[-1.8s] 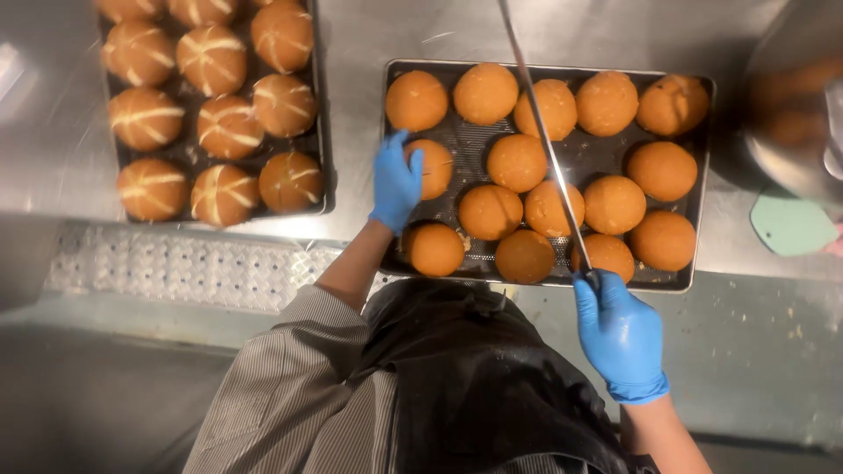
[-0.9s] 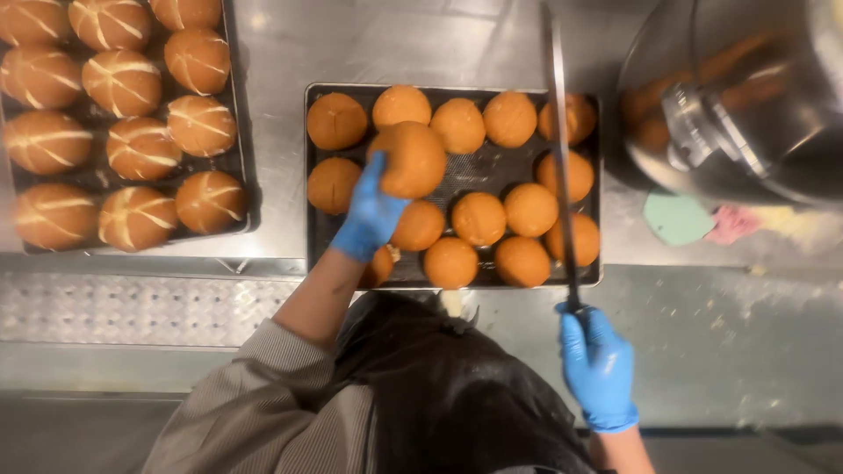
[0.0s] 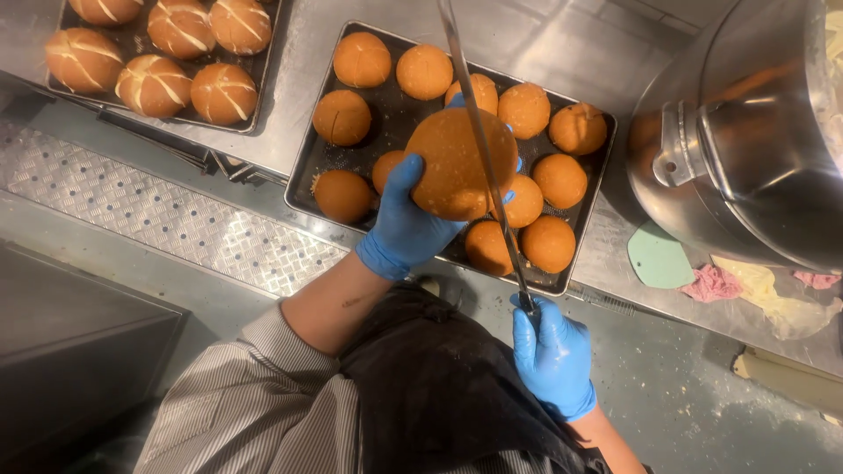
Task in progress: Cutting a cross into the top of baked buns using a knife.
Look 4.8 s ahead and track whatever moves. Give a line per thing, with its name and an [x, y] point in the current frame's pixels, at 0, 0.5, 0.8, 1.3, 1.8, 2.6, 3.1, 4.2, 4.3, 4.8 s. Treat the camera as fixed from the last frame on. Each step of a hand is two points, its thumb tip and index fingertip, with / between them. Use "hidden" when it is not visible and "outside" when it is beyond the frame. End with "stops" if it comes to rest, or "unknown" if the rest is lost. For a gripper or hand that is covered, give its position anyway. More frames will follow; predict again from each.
long bread knife with black handle: [485, 161] [478, 162] [491, 150] [484, 146] [499, 161] [501, 165] [492, 171] [458, 156] [452, 158] [502, 177]
round golden bun: [461, 162] [466, 164] [494, 197] [497, 196] [507, 204] [489, 188] [493, 204] [488, 217] [485, 219] [455, 181]
left hand: [413, 161]/[465, 113] [429, 162]/[480, 141] [453, 189]/[503, 176] [470, 204]/[509, 189] [447, 188]/[488, 169] [450, 171]/[499, 148] [456, 194]/[498, 153] [448, 204]/[495, 171] [448, 212]/[491, 180] [413, 153]/[472, 150]
right hand: [515, 314]/[520, 300] [511, 316]/[519, 312] [513, 307]/[517, 298] [515, 311]/[524, 307] [527, 314]/[518, 311] [530, 320]/[534, 311] [526, 336]/[530, 327] [520, 310]/[521, 303] [522, 313]/[516, 314] [541, 322]/[549, 311]

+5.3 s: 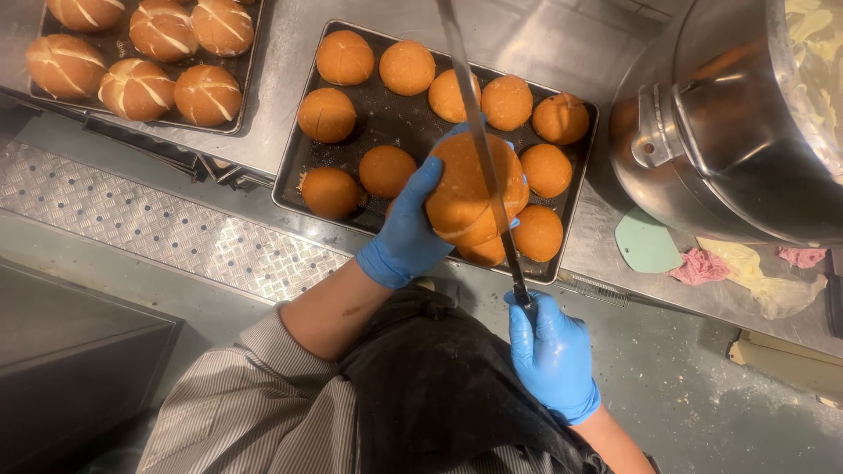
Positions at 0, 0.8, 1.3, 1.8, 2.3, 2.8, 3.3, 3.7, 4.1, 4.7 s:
long bread knife with black handle: [483, 155] [469, 164] [463, 166] [453, 146] [414, 122] [518, 101] [545, 133] [550, 130] [546, 139] [479, 141]
round golden bun: [474, 188] [467, 188] [468, 194] [477, 203] [431, 156] [405, 108] [381, 105] [380, 114] stops
round golden bun: [387, 171] [387, 171] [387, 171] [387, 171] [387, 171] [387, 171] [387, 171] [387, 171] [395, 175] [477, 160]
left hand: [430, 157]/[480, 136] [423, 170]/[468, 132] [419, 170]/[469, 142] [427, 173]/[482, 142] [412, 152]/[412, 129] [409, 101]/[405, 82] [410, 129]/[413, 112] [402, 168]/[397, 139] [395, 172]/[390, 147] [408, 134]/[490, 105]
right hand: [512, 312]/[518, 299] [507, 324]/[512, 315] [498, 326]/[503, 318] [486, 297]/[497, 294] [456, 258]/[463, 258] [499, 227]/[499, 230] [510, 251]/[512, 252] [521, 259]/[522, 257] [534, 276]/[537, 273] [516, 301]/[519, 287]

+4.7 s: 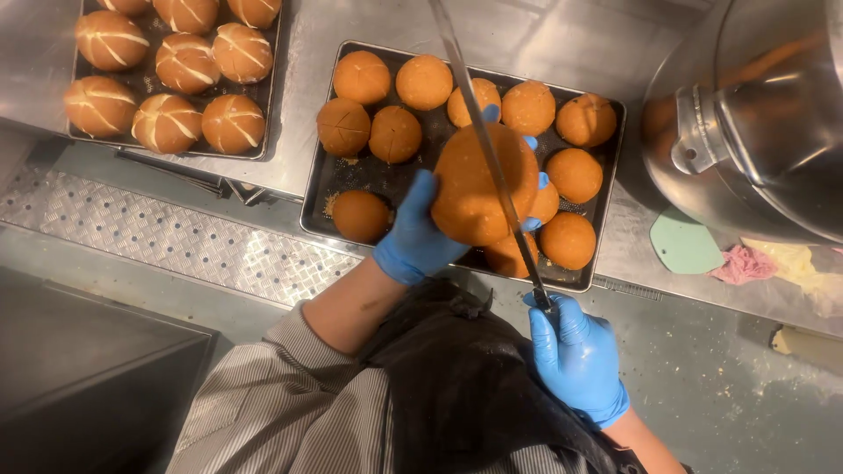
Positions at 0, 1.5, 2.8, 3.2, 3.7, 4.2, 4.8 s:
long bread knife with black handle: [489, 158] [474, 154] [506, 165] [499, 180] [513, 153] [495, 143] [466, 164]
round golden bun: [485, 183] [509, 199] [501, 187] [498, 192] [523, 199] [515, 196] [494, 207]
left hand: [416, 165]/[496, 127] [469, 204]/[517, 131] [447, 171]/[503, 143] [448, 175]/[501, 146] [473, 183]/[525, 165] [467, 180]/[523, 166] [442, 167]/[506, 168]
right hand: [532, 314]/[535, 300] [528, 321]/[538, 318] [539, 329]/[544, 318] [543, 339]/[551, 332] [537, 312]/[545, 305] [531, 295]/[542, 294] [545, 305]/[564, 304]

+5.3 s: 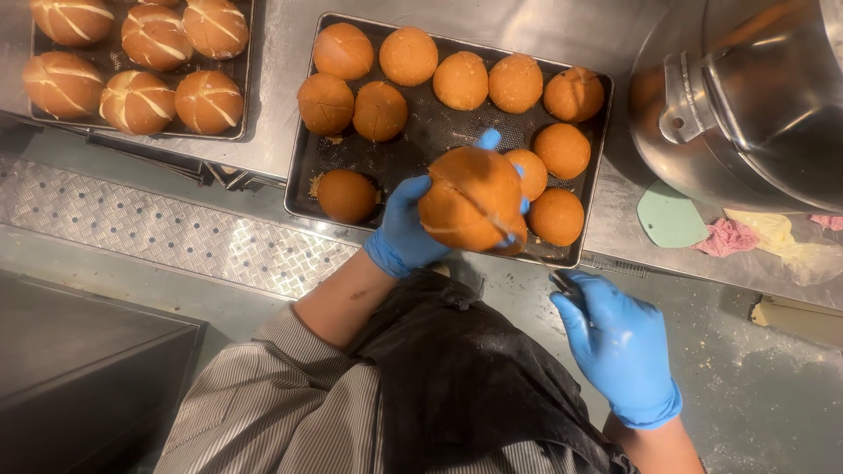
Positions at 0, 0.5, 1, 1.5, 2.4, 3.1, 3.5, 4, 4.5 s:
long bread knife with black handle: [485, 211] [500, 141] [500, 150] [495, 136] [453, 116] [496, 166] [582, 156] [585, 167] [528, 243]
round golden bun: [470, 198] [491, 169] [509, 176] [520, 189] [459, 130] [445, 106] [438, 114] [427, 130] [427, 130]
left hand: [421, 177]/[499, 150] [436, 152]/[495, 109] [449, 158]/[515, 133] [464, 176]/[521, 153] [438, 135]/[441, 105] [439, 93]/[430, 81] [454, 135]/[458, 100] [481, 159]/[488, 129] [459, 169]/[445, 122]
right hand: [549, 301]/[565, 280] [527, 301]/[532, 288] [524, 308]/[530, 297] [519, 292]/[529, 287] [491, 255]/[499, 249] [530, 265]/[541, 264] [581, 279]/[594, 274] [591, 296]/[602, 293] [568, 325]/[574, 327]

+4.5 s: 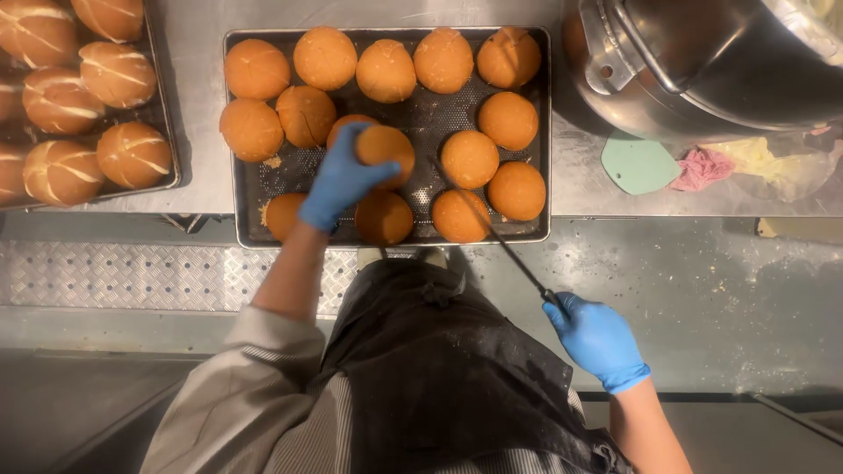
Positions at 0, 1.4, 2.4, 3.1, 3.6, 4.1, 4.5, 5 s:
long bread knife with black handle: [490, 230] [442, 152] [432, 130] [401, 172] [435, 146] [444, 136] [433, 137] [415, 127]
round golden bun: [383, 157] [441, 199] [458, 184] [425, 197] [425, 185] [449, 203] [449, 203] [438, 191]
left hand: [399, 174]/[375, 128] [389, 208]/[443, 141] [409, 205]/[453, 158] [375, 162]/[441, 148] [381, 178]/[429, 140] [403, 196]/[448, 149] [394, 191]/[451, 152] [383, 177]/[447, 140]
right hand: [544, 307]/[553, 305] [512, 308]/[514, 294] [506, 268]/[514, 261] [511, 288]/[526, 278] [504, 294]/[508, 280] [504, 290]/[514, 278] [501, 293]/[503, 280] [489, 275]/[499, 268]

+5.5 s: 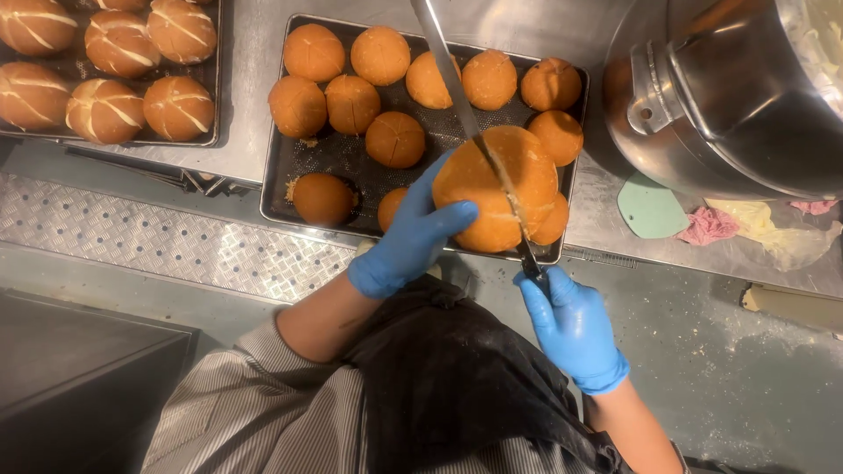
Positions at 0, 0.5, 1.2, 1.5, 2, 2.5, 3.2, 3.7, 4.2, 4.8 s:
long bread knife with black handle: [473, 134] [522, 144] [489, 149] [477, 157] [486, 136] [483, 127] [466, 122] [478, 118] [600, 158] [594, 167]
round golden bun: [495, 188] [455, 172] [486, 190] [472, 173] [501, 189] [505, 187] [478, 160] [474, 124] [485, 96] [448, 112]
round golden bun: [526, 162] [526, 162] [526, 162] [526, 162] [526, 162] [526, 162] [526, 162] [526, 162] [526, 162] [559, 42]
left hand: [468, 206]/[483, 147] [407, 150]/[470, 129] [439, 175]/[487, 141] [421, 157]/[471, 117] [448, 166]/[502, 151] [460, 171]/[513, 139] [451, 159]/[467, 136] [454, 127]/[459, 113] [491, 136]/[513, 105] [532, 155]/[529, 113]
right hand: [526, 283]/[531, 276] [538, 302]/[547, 292] [514, 304]/[520, 293] [513, 310]/[521, 301] [513, 293]/[522, 284] [508, 278]/[520, 272] [497, 266]/[489, 270] [502, 237]/[518, 245] [558, 274]/[566, 280] [567, 290]/[581, 291]

